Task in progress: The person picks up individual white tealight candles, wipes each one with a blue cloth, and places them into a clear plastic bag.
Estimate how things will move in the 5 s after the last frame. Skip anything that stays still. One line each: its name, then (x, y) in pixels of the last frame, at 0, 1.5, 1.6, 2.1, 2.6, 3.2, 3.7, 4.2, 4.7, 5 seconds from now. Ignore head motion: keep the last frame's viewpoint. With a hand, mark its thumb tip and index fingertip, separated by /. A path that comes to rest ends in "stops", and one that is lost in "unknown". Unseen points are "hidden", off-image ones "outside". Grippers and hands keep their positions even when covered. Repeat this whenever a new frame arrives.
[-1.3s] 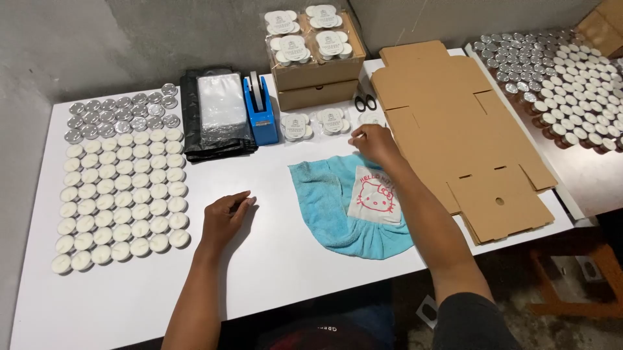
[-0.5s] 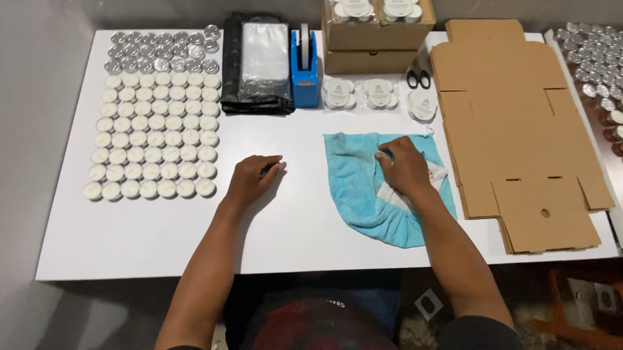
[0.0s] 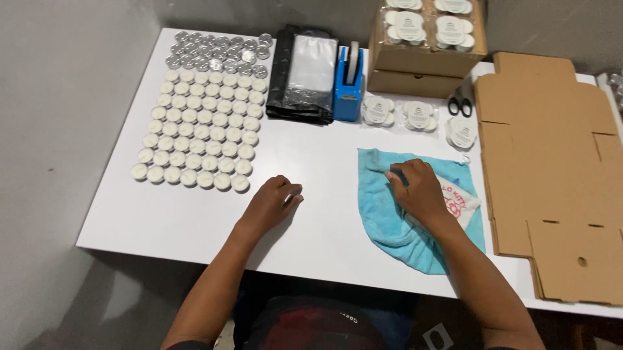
white tealight candle: (240, 184) (261, 187) (269, 185) (308, 177) (319, 175) (332, 183) (335, 187) (336, 176) stops
left hand: (298, 199)/(298, 190) (268, 189)/(254, 178) (276, 189)/(261, 177) (312, 185)/(305, 168) (321, 183)/(319, 167) (339, 192)/(340, 179) (334, 193)/(338, 182) (338, 178)/(341, 165) (341, 181)/(338, 170) (345, 183)/(343, 172)
right hand: (389, 172)/(392, 167) (365, 177)/(370, 166) (364, 177)/(367, 167) (353, 182)/(357, 171) (357, 173)/(357, 173) (346, 186)/(339, 179) stops

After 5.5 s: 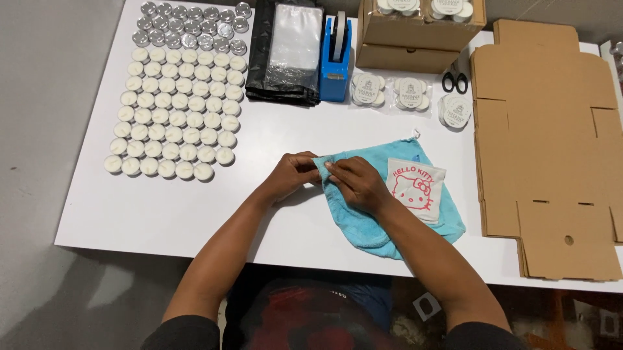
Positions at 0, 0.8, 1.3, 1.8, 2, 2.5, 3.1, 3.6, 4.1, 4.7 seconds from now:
blue Hello Kitty cloth: (392, 198) (392, 200) (391, 196) (392, 196) (394, 196) (401, 197) (414, 202) stops
white tealight candle: (322, 165) (319, 164) (319, 169) (320, 173) (321, 166) (320, 157) (318, 123) (336, 119) stops
left hand: (327, 177)/(331, 168) (318, 168)/(322, 152) (325, 176)/(325, 162) (318, 180)/(323, 159) (318, 174)/(318, 149) (321, 167)/(314, 145) (318, 131)/(311, 109) (337, 127)/(333, 102) (341, 126)/(339, 103) (253, 166)/(250, 151)
right hand: (330, 175)/(326, 166) (328, 171)/(324, 162) (327, 172)/(324, 166) (333, 167)/(327, 159) (330, 168)/(325, 163) (342, 172)/(343, 168) (357, 171)/(357, 169) (356, 171)/(356, 169) (363, 169)/(365, 166) (362, 169)/(366, 165)

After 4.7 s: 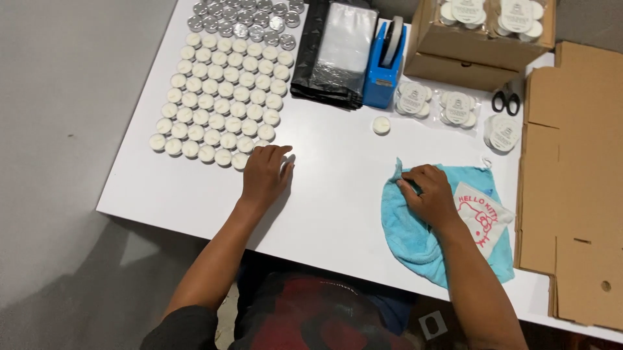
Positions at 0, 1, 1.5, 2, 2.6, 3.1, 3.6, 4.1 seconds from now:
white tealight candle: (240, 161) (239, 162) (241, 163) (252, 165) (296, 159) (336, 146) (344, 148) (363, 169)
left hand: (288, 164)/(288, 149) (248, 164)/(231, 154) (248, 166)/(233, 158) (261, 168)/(242, 160) (304, 165)/(290, 150) (341, 155)/(333, 137) (347, 157)/(345, 140) (366, 174)/(369, 156)
right hand: (396, 181)/(401, 178) (400, 184)/(401, 177) (397, 181)/(401, 177) (396, 179)/(399, 175) (396, 177)/(397, 174) (390, 177)/(390, 170) (385, 170)/(382, 168) (378, 173)/(376, 170)

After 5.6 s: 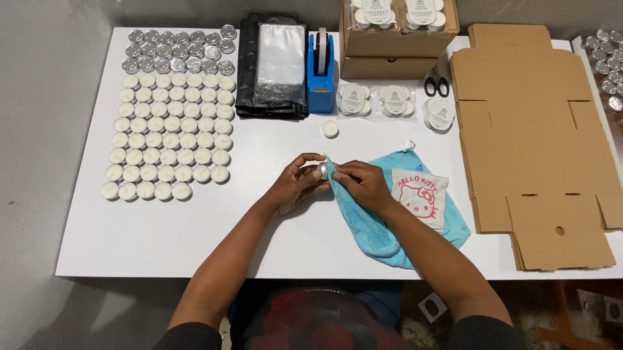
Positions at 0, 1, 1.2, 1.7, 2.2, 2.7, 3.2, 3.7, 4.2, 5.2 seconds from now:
blue Hello Kitty cloth: (399, 207) (399, 206) (398, 205) (399, 207) (398, 207) (398, 207) (399, 207) (396, 207) (412, 211) (417, 213)
white tealight candle: (323, 170) (326, 180) (326, 180) (324, 171) (324, 171) (326, 180) (322, 168) (325, 167) (313, 156) (311, 128)
left hand: (321, 174)/(323, 158) (330, 181)/(331, 172) (331, 182)/(332, 173) (320, 170)/(323, 159) (329, 173)/(327, 163) (332, 181)/(335, 171) (320, 169)/(322, 156) (328, 171)/(325, 155) (312, 165)/(308, 147) (307, 151)/(298, 131)
right hand: (335, 173)/(333, 167) (335, 176)/(331, 170) (337, 171)/(330, 165) (335, 174)/(331, 171) (333, 175)/(331, 169) (336, 174)/(329, 168) (335, 174)/(330, 167) (331, 176)/(328, 168) (356, 170)/(354, 166) (362, 169)/(359, 165)

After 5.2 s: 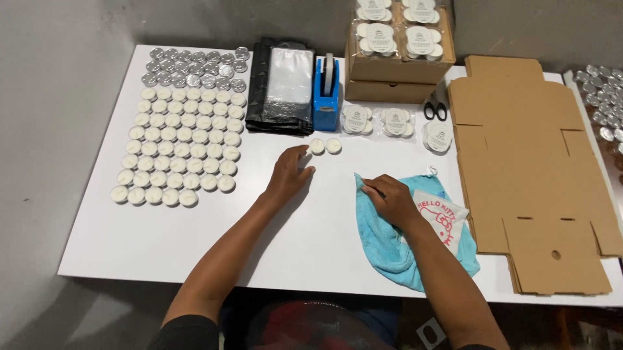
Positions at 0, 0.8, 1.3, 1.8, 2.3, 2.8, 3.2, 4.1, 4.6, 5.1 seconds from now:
blue Hello Kitty cloth: (416, 231) (397, 213) (397, 211) (402, 215) (412, 229) (412, 228) (406, 228) (399, 225) stops
white tealight candle: (188, 198) (188, 198) (188, 195) (189, 194) (205, 195) (269, 184) (314, 184) (322, 199) (325, 198) (323, 189)
left hand: (311, 166)/(304, 147) (213, 201)/(200, 188) (198, 196)/(177, 186) (200, 198)/(180, 186) (213, 202)/(197, 192) (272, 191)/(263, 174) (314, 194)/(311, 175) (327, 207)/(331, 194) (324, 206)/(324, 172) (325, 194)/(330, 180)
right hand: (364, 186)/(361, 182) (366, 188)/(365, 180) (365, 187)/(363, 179) (364, 188)/(363, 180) (361, 185)/(360, 181) (361, 183)/(359, 180) (348, 190)/(345, 187) (335, 203)/(328, 197) (336, 195)/(332, 187) (336, 195)/(332, 188)

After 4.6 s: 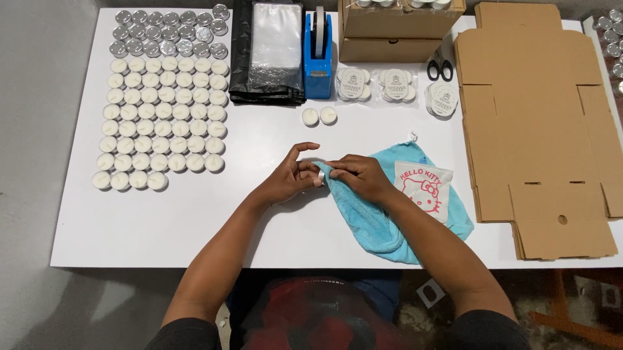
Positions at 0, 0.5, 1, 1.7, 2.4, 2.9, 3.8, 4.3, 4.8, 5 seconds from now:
blue Hello Kitty cloth: (401, 201) (399, 202) (397, 203) (399, 203) (398, 203) (396, 202) (398, 203) (410, 200) (414, 199) (415, 199)
white tealight candle: (320, 176) (318, 167) (321, 170) (321, 180) (320, 167) (321, 167) (322, 168) (297, 130) (291, 118) (291, 118)
left hand: (320, 185)/(318, 148) (320, 172)/(324, 156) (325, 173)/(323, 160) (321, 188)/(327, 162) (320, 173)/(317, 154) (328, 181)/(328, 167) (325, 174)/(321, 157) (299, 143)/(288, 124) (293, 128)/(282, 111) (293, 128)/(283, 109)
right hand: (332, 172)/(328, 163) (332, 172)/(328, 164) (327, 178)/(325, 170) (333, 174)/(328, 167) (331, 176)/(329, 167) (331, 179)/(327, 175) (331, 178)/(329, 169) (354, 158)/(353, 155) (363, 152)/(362, 149) (363, 151)/(362, 149)

